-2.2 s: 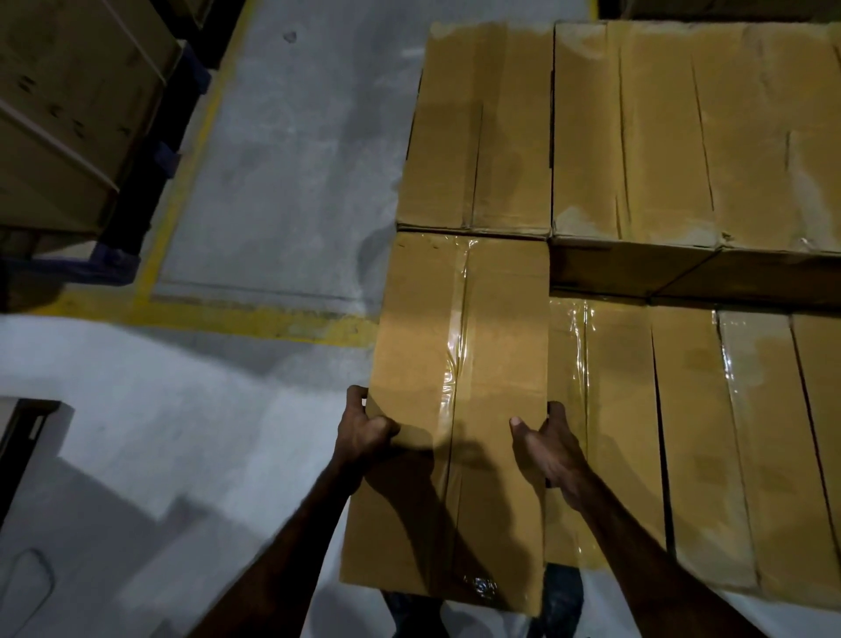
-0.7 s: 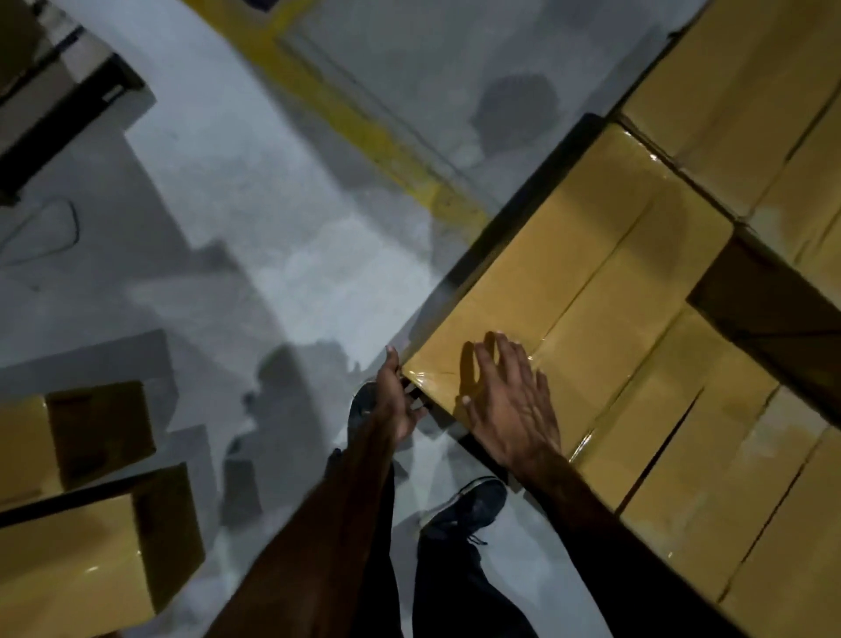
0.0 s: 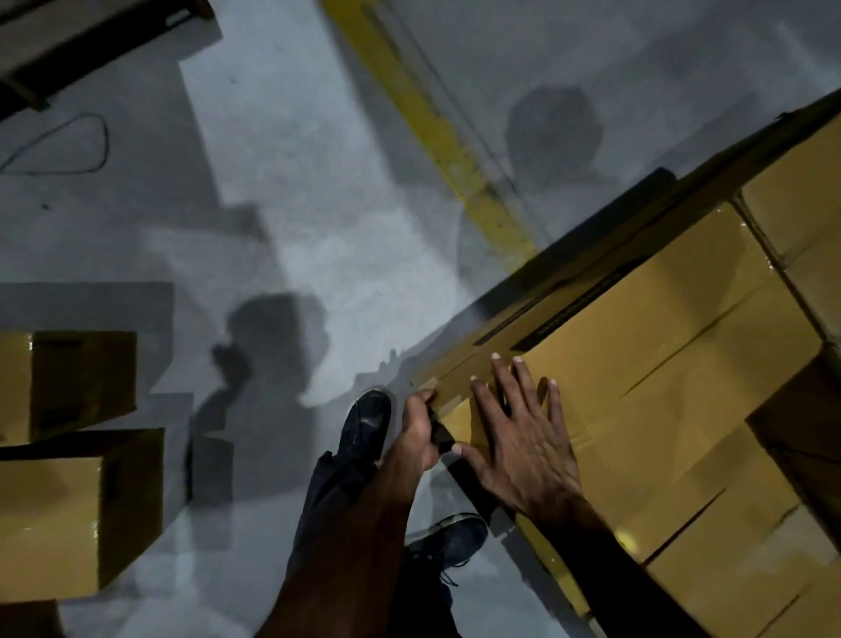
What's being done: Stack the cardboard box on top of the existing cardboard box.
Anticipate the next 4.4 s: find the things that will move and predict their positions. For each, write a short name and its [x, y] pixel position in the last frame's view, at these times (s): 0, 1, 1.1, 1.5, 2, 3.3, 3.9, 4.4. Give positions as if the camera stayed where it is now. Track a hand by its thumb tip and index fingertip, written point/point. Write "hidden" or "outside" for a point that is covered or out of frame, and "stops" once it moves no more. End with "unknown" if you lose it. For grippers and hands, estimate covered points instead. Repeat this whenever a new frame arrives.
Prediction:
left hand: [432, 396]/[459, 403] [412, 404]/[418, 404] [400, 436]/[398, 422] outside outside unknown
right hand: [453, 442]/[481, 376] [497, 445]/[522, 385] [515, 476]/[542, 415] outside/[690, 621] outside unknown

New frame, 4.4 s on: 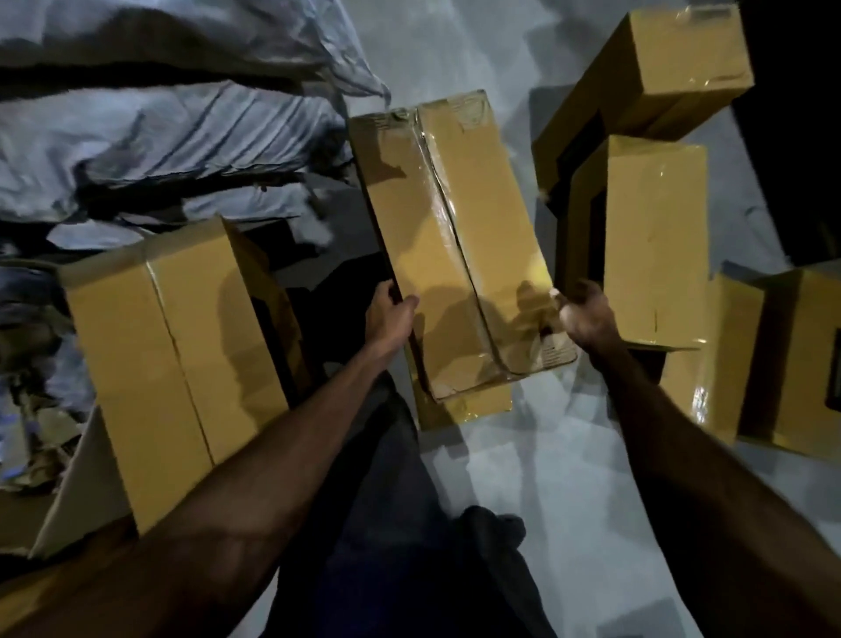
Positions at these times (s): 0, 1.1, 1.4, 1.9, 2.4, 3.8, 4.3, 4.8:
brown cardboard box with torn corners: [460, 243] [618, 509] outside outside outside outside outside outside
left hand: [416, 294]/[397, 284] [493, 492]/[486, 451] [595, 567]/[605, 522] outside outside outside outside outside
right hand: [556, 299]/[571, 291] [664, 482]/[654, 458] outside/[756, 576] outside outside outside outside outside

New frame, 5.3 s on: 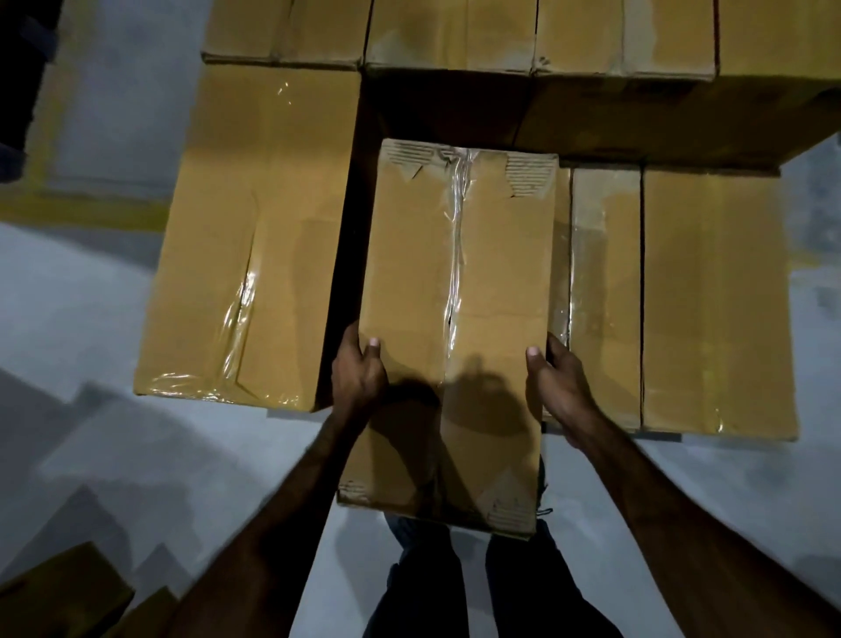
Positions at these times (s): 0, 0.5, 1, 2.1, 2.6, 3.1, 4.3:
brown cardboard box with torn corners: [451, 329] [447, 334] [445, 338] [438, 270] [430, 265] [428, 259] [436, 247]
left hand: [377, 337]/[362, 323] [387, 297]/[373, 280] [376, 279]/[368, 281] [369, 210]/[354, 204] unknown
right hand: [532, 347]/[534, 332] [525, 329]/[540, 291] [527, 305]/[541, 283] [519, 236]/[515, 206] [512, 235]/[509, 200] [506, 240]/[511, 198] [490, 375]/[506, 375]

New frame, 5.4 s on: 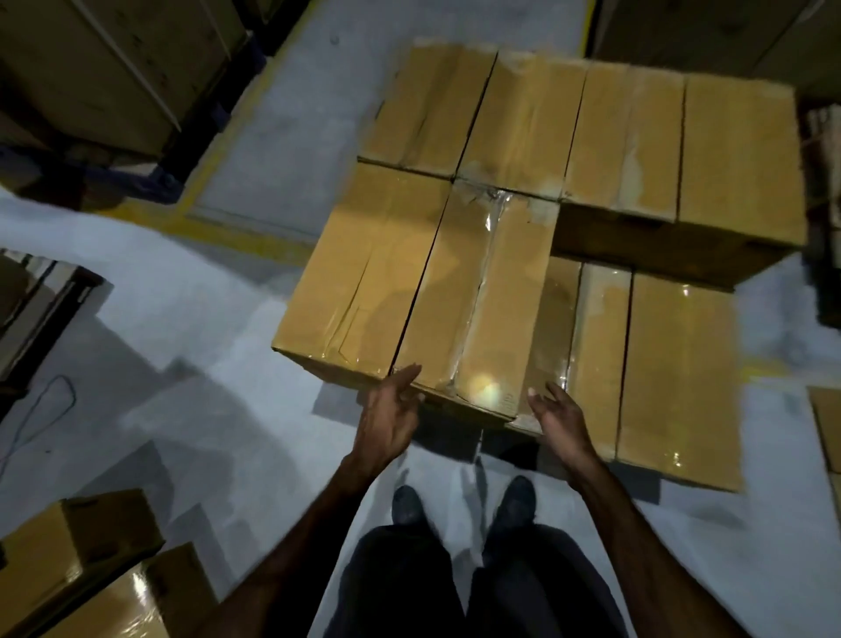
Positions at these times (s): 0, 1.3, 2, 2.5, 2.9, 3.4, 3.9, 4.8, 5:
left hand: [414, 394]/[417, 367] outside/[480, 624] outside outside outside outside outside outside outside
right hand: [529, 390]/[546, 380] [637, 525]/[611, 473] outside outside outside outside outside outside outside

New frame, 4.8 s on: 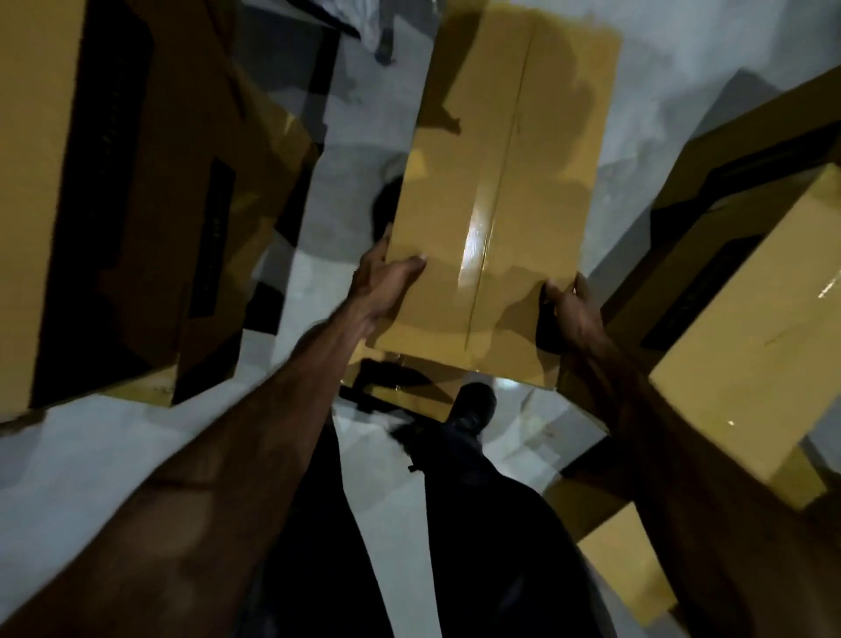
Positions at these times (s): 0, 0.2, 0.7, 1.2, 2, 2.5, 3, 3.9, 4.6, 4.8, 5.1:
brown cardboard box with smooth taped seam: [497, 197] [500, 220] [436, 398] outside outside outside outside outside outside outside outside
left hand: [426, 251]/[413, 234] [418, 248]/[414, 225] outside/[376, 167] unknown
right hand: [554, 283]/[558, 275] [591, 286]/[589, 263] outside/[802, 563] unknown

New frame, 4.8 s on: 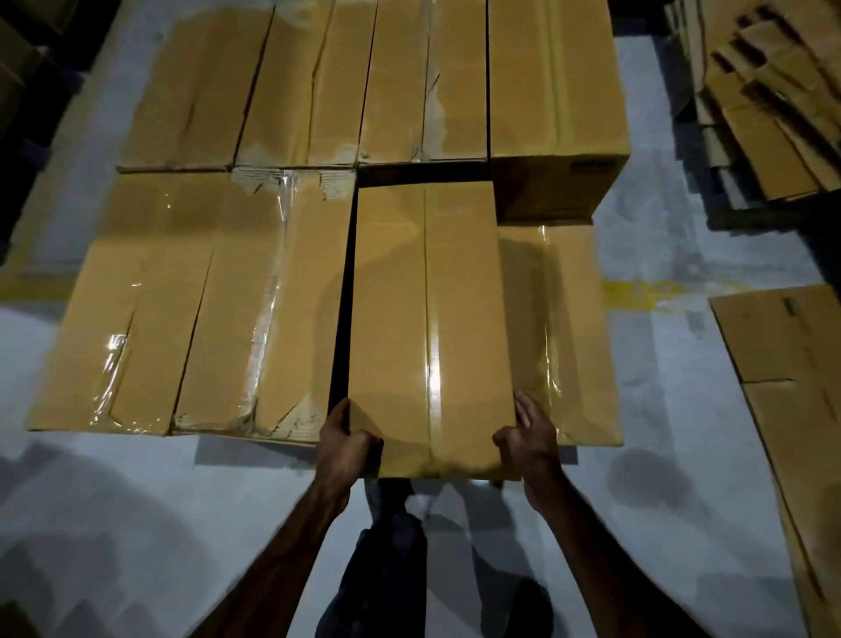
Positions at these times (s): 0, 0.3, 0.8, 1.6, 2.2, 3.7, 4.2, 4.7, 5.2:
brown cardboard box with smooth taped seam: [430, 326] [430, 316] [425, 306] [419, 300] [416, 300] [420, 301] [420, 298] [421, 299] [419, 286]
left hand: [369, 438]/[369, 400] [379, 423]/[376, 387] [378, 409]/[368, 375] [384, 407]/[368, 376] [319, 457]/[296, 429] [373, 267]/[349, 236] [381, 251]/[354, 222] [436, 189]/[403, 160] [432, 181]/[400, 156]
right hand: [504, 439]/[518, 394] [506, 429]/[516, 385] [497, 419]/[509, 373] [493, 413]/[503, 366] [471, 415]/[486, 389] [465, 265]/[481, 257] [466, 259]/[493, 239] [458, 198]/[473, 156] [451, 185]/[473, 153]

